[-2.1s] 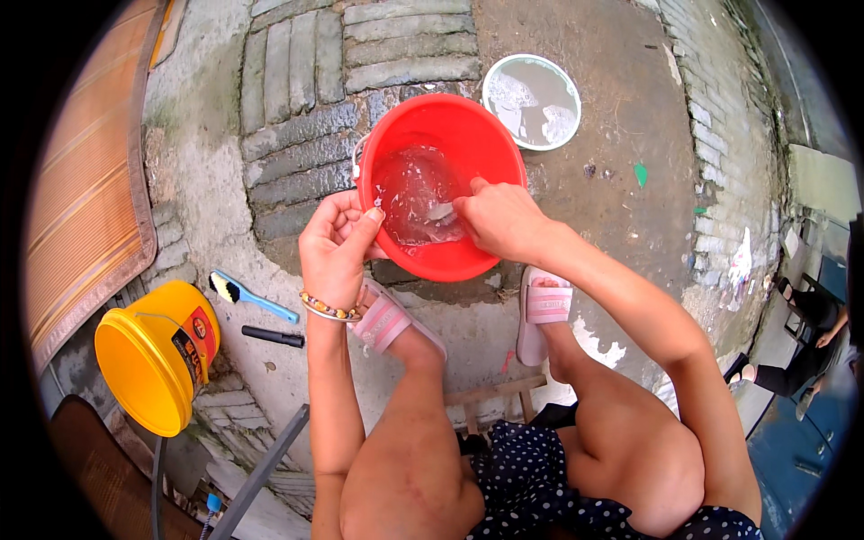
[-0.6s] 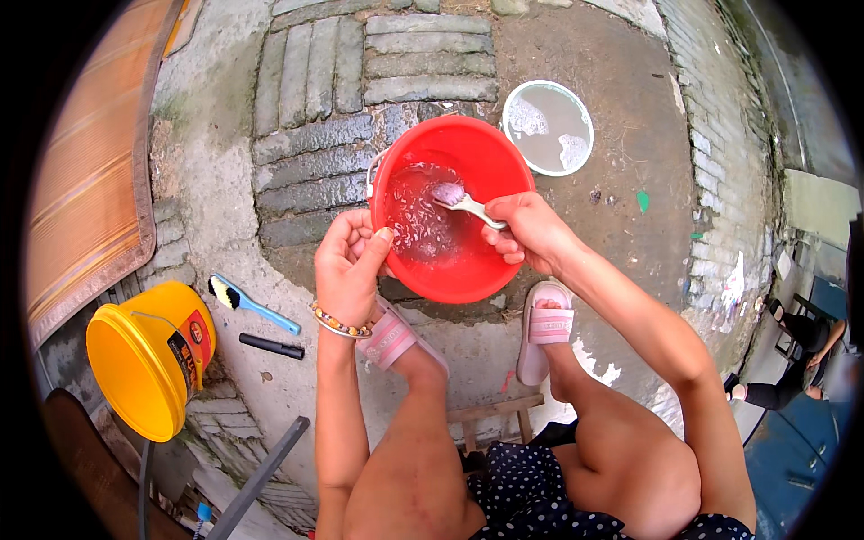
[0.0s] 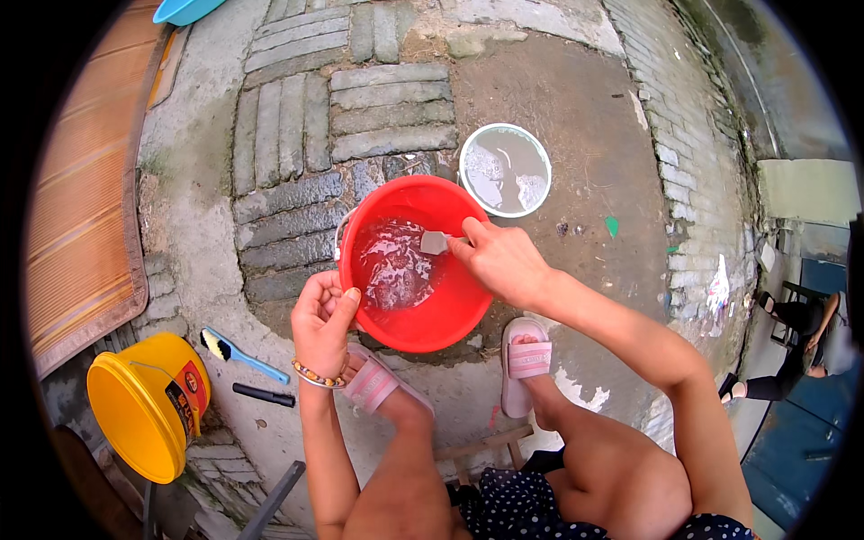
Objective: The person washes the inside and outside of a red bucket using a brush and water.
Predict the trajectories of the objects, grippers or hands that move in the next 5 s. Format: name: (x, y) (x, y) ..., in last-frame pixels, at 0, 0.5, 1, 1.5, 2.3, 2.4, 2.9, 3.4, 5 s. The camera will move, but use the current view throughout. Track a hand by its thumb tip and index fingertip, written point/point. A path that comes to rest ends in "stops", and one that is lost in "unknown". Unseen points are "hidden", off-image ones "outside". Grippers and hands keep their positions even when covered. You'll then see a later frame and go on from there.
red plastic bucket: (417, 263) (430, 263) (412, 257) (412, 257) (417, 259) (414, 259) (410, 264) (395, 269) (391, 275)
mint green scrub brush: (443, 243) (431, 224) (436, 216) (438, 197) (394, 225) (404, 231) (371, 243) (408, 255) hidden
left hand: (354, 288)/(350, 279) (363, 286)/(360, 276) (350, 286)/(347, 275) (347, 284)/(347, 272) (354, 282)/(354, 270) (352, 283)/(352, 272) (346, 289)/(345, 280) (332, 296)/(328, 288) (361, 344)/(364, 340)
right hand: (473, 259)/(461, 238) (454, 240)/(450, 225) (467, 229)/(461, 242) (478, 223)/(464, 201) (424, 233)/(420, 223) (433, 247)/(429, 238) (404, 255)/(398, 246) (444, 266)/(447, 260) unknown

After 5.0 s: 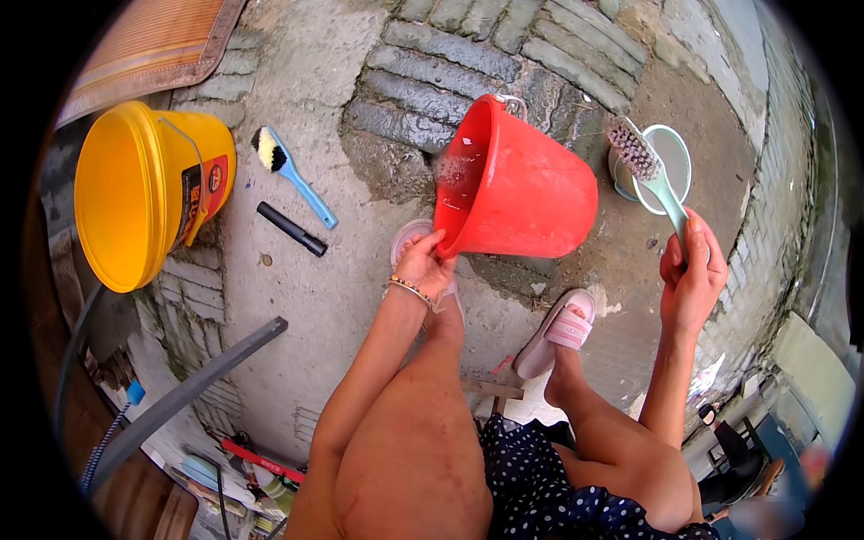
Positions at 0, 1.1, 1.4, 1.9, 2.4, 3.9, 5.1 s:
red plastic bucket: (510, 182) (528, 206) (545, 195) (487, 165) (477, 132) (580, 110) (578, 121)
mint green scrub brush: hidden (680, 193) (689, 198) (683, 192) (667, 191) (662, 176) (626, 139)
left hand: (437, 229)/(441, 227) (441, 199)/(446, 195) (445, 205)/(457, 205) (454, 222)/(464, 225) (454, 198)/(476, 201) (550, 103)/(534, 102) (544, 144)/(537, 141)

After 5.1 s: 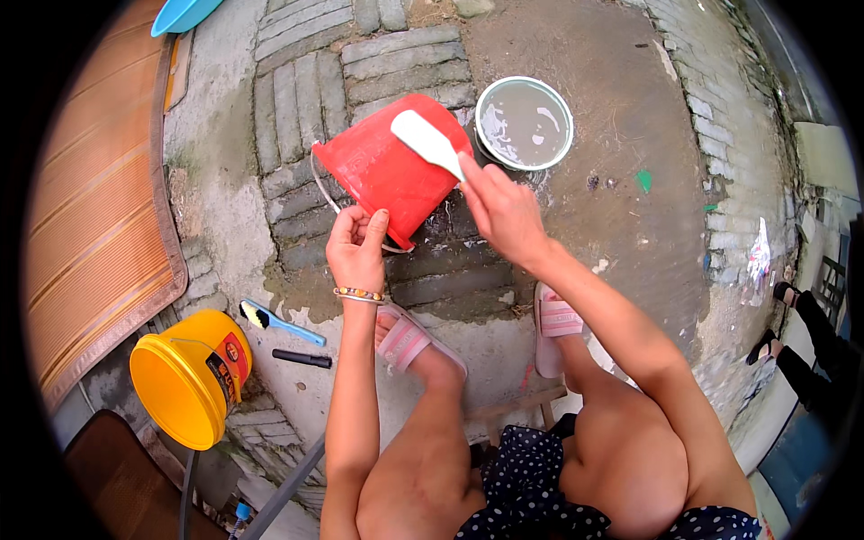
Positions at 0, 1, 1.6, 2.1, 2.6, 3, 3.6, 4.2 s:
red plastic bucket: (393, 169) (406, 171) (412, 175) (416, 180) (418, 185) (430, 181) stops
mint green scrub brush: (436, 147) (414, 189) (547, 133) (484, 130) (413, 207) (539, 134) (433, 213) (534, 142)
left hand: (380, 212)/(375, 213) (409, 225)/(406, 229) (391, 218)/(386, 216) (375, 200)/(379, 200) (396, 221)/(391, 221) (410, 219)/(404, 218) (402, 214)/(400, 214) (407, 218)/(402, 210)
right hand: (471, 189)/(470, 159) (465, 214)/(462, 182) (559, 159)/(560, 147) (498, 180)/(494, 150) (469, 227)/(462, 194) (555, 158)/(556, 146) (473, 245)/(466, 212) (552, 168)/(553, 155)

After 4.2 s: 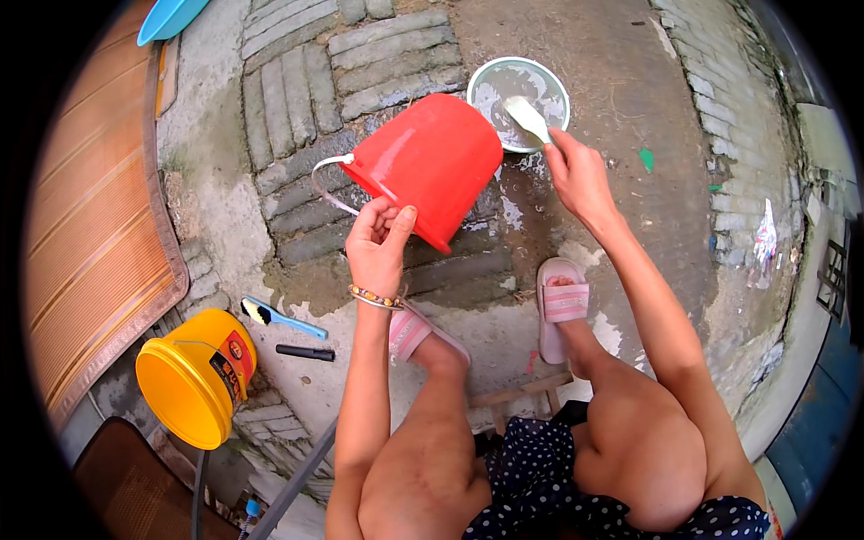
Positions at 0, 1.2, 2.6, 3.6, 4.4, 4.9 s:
red plastic bucket: (428, 167) (402, 161) (418, 168) (430, 177) (436, 177) (410, 176)
mint green scrub brush: (533, 123) (478, 133) (467, 172) (462, 174) (527, 129) (448, 177)
left hand: (403, 204)/(399, 197) (392, 217)/(385, 209) (395, 211)/(396, 212) (415, 295)/(425, 319) (372, 196)/(378, 201) (367, 207)/(367, 212)
right hand: (553, 148)/(554, 135) (510, 177)/(506, 149) (498, 213)/(498, 180) (495, 213)/(495, 186) (544, 152)/(547, 149) (479, 214)/(484, 191)

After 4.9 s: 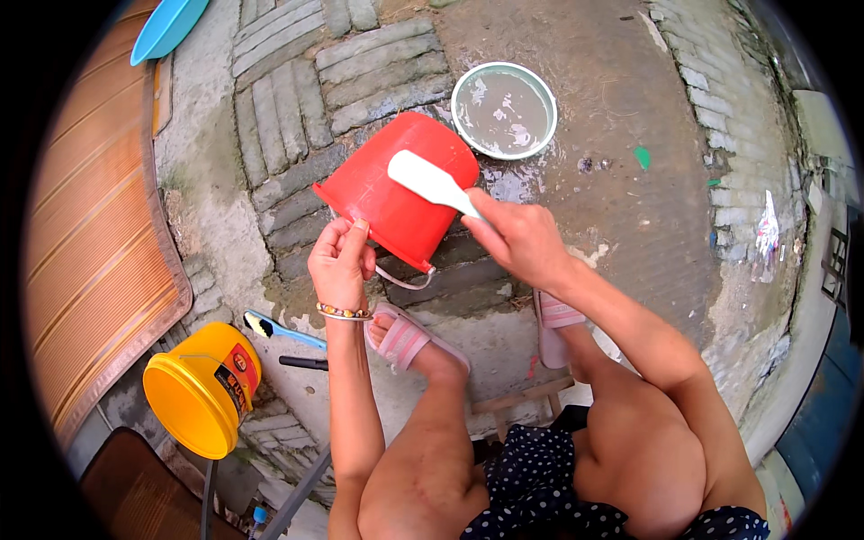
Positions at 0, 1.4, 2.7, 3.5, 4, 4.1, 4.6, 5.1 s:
red plastic bucket: (401, 188) (413, 193) (438, 205) (434, 206) (436, 200) (442, 198) (386, 176) (384, 180)
mint green scrub brush: (439, 188) (415, 227) (493, 167) (502, 151) (450, 242) (515, 159) (497, 138) (407, 217)
left hand: (360, 220)/(362, 224) (395, 238)/(393, 240) (391, 223)/(395, 233) (386, 222)/(392, 235) (383, 217)/(391, 226) (388, 215)/(394, 226) (384, 234)/(375, 229) (368, 221)/(363, 227)
right hand: (471, 223)/(475, 200) (461, 245)/(472, 231) (520, 204)/(527, 193) (526, 186)/(522, 176) (495, 266)/(496, 250) (533, 200)/(537, 190) (518, 172)/(515, 165) (449, 246)/(456, 233)

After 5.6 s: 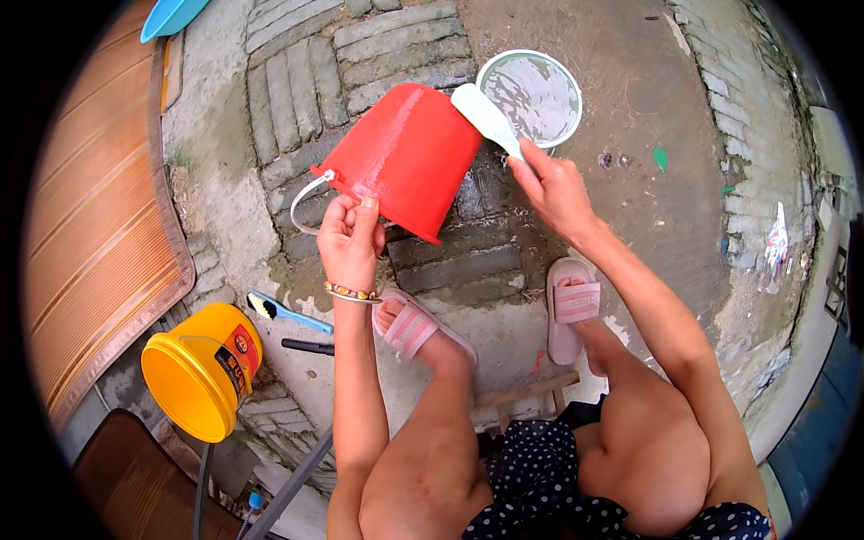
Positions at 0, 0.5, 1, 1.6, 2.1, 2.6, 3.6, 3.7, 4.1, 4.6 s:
red plastic bucket: (404, 159) (403, 160) (422, 163) (407, 171) (411, 171) (421, 175) (429, 182) (436, 181) (440, 187) (422, 176)
mint green scrub brush: (491, 124) (425, 200) (497, 111) (436, 198) (500, 131) (548, 114) (435, 230) (477, 151) (531, 117) (469, 154)
left hand: (368, 196)/(369, 203) (382, 209)/(376, 216) (424, 217)/(415, 220) (377, 213)/(387, 235) (377, 210)/(388, 232) (418, 228)/(419, 248) (452, 251)/(451, 249) (461, 256)/(458, 248) (399, 252)/(410, 235) (412, 229)/(407, 229)
right hand: (514, 162)/(524, 161) (464, 231)/(472, 225) (514, 137)/(528, 150) (475, 223)/(493, 226) (523, 163)/(536, 174) (562, 130)/(569, 154) (482, 241)/(499, 246) (512, 174)/(524, 187) (558, 138)/(568, 162) (506, 187)/(522, 202)

